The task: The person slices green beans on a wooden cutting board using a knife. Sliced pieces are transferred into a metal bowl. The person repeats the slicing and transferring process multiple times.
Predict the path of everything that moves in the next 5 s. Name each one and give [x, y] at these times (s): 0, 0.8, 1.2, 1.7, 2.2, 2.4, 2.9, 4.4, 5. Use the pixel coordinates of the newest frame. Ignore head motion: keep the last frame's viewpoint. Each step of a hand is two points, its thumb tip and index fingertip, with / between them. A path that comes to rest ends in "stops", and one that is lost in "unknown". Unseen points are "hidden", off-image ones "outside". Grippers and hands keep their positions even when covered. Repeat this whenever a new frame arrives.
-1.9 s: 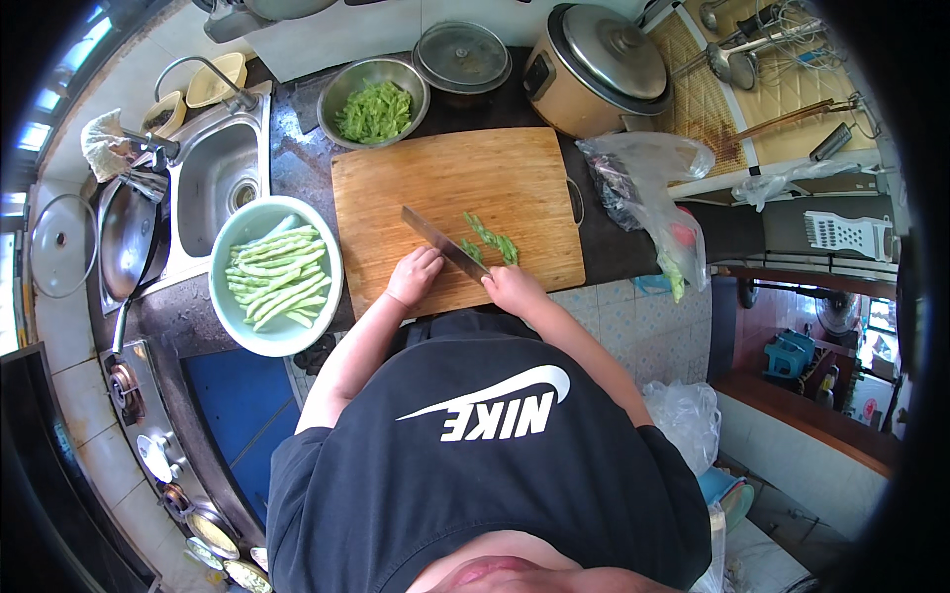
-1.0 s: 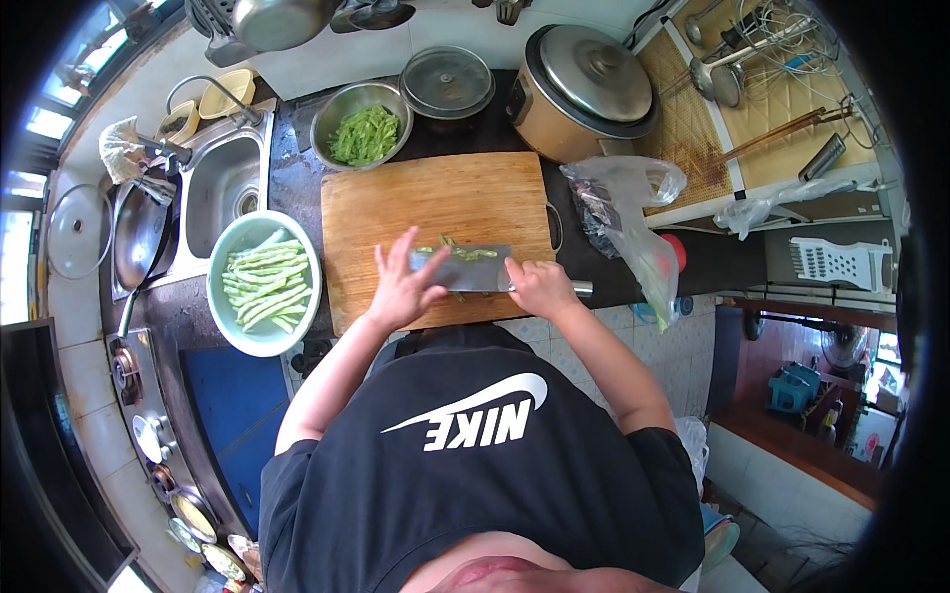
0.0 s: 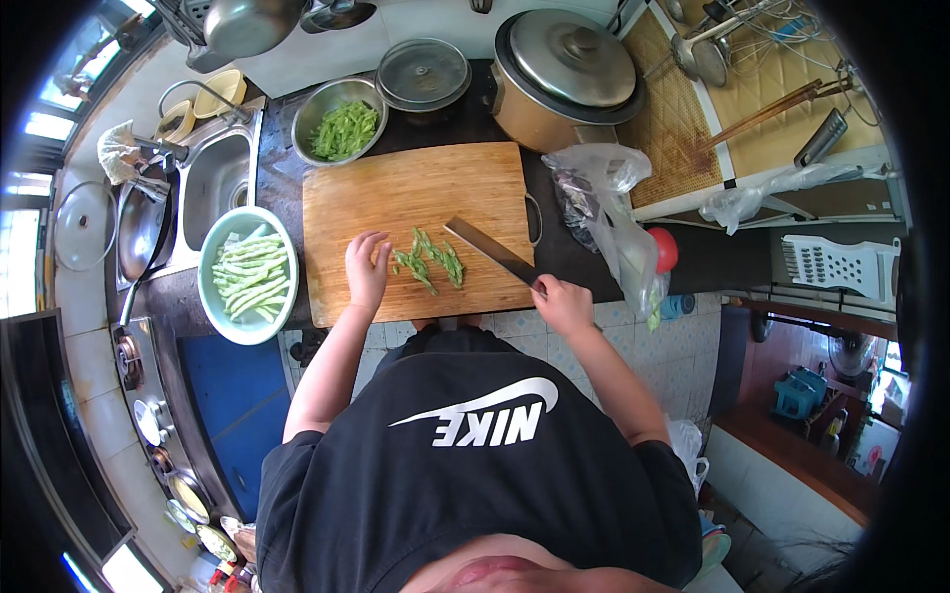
steel cleaver: [497, 254] [513, 270] [505, 287] [447, 274] [399, 192] [379, 144] [420, 159] [467, 209] [471, 209]
bunch of green bean slices: [430, 261] [429, 261] [425, 261] [417, 248] [371, 167] hidden hidden hidden hidden
left hand: [392, 247]/[387, 236] [462, 283]/[448, 247] [403, 272]/[378, 249] [441, 256]/[412, 232] [386, 175]/[371, 154] [352, 116]/[343, 101] [339, 106]/[340, 93] [339, 151]/[340, 141] [273, 267]/[269, 262]
right hand: [534, 291]/[540, 286] [526, 308]/[529, 319] [525, 327]/[530, 337] [466, 309]/[473, 317] [418, 236]/[426, 247] [399, 183]/[407, 192] [438, 202]/[444, 213] [485, 249]/[495, 256] [487, 247]/[499, 257]

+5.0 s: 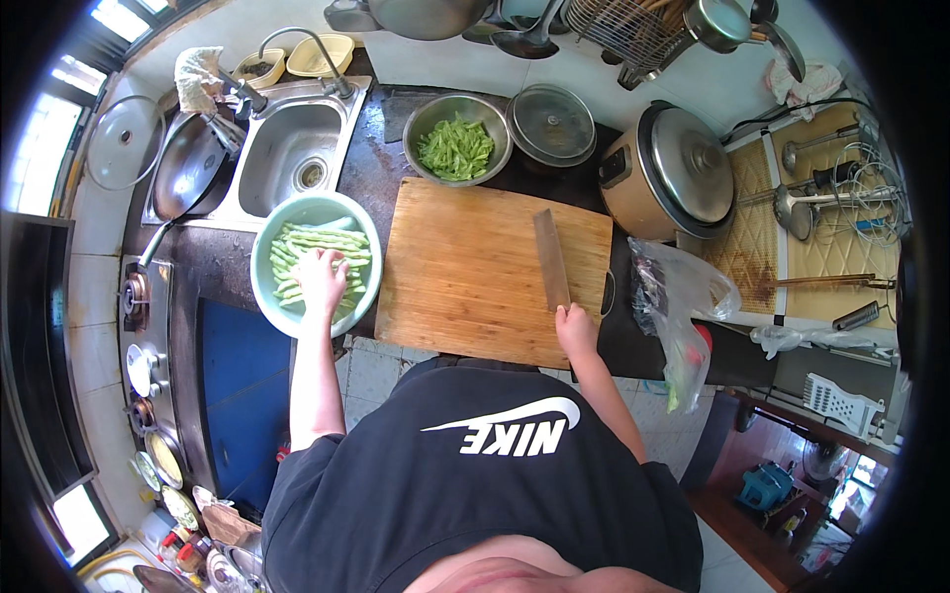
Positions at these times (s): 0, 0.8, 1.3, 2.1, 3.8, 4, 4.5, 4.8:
steel cleaver: [552, 265] [546, 260] [552, 275] [534, 319] [525, 307] [514, 292] [527, 313] [517, 298]
green bean pod: hidden hidden [459, 284] [479, 286] stops
left hand: [341, 262]/[338, 256] [316, 232]/[309, 228] [479, 289]/[500, 276] [498, 312]/[505, 304] stops
right hand: [559, 306]/[565, 316] [554, 302]/[557, 311] [559, 313]/[562, 323] [562, 357]/[569, 363] [550, 348]/[556, 355] [540, 332]/[546, 338] [552, 352]/[558, 359] [541, 336]/[548, 343]

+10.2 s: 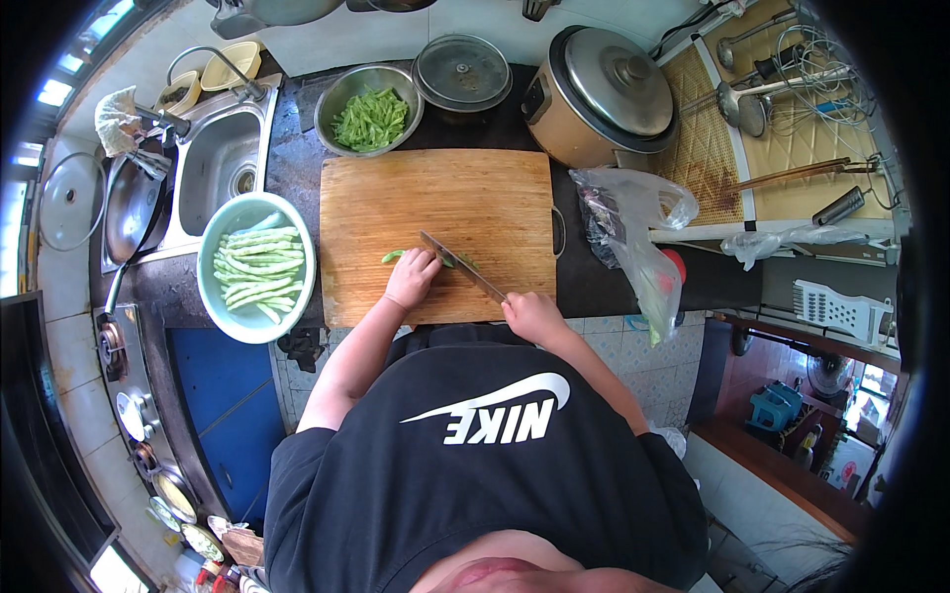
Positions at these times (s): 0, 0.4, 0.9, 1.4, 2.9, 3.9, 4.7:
steel cleaver: [466, 268] [448, 253] [461, 266] [443, 251] [458, 264] [448, 259] [449, 261]
right hand: [504, 305]/[512, 309] [484, 289]/[494, 294] [497, 302]/[506, 307] [479, 286]/[489, 291] [493, 298]/[503, 303] [483, 292]/[493, 296] [484, 295]/[494, 299]

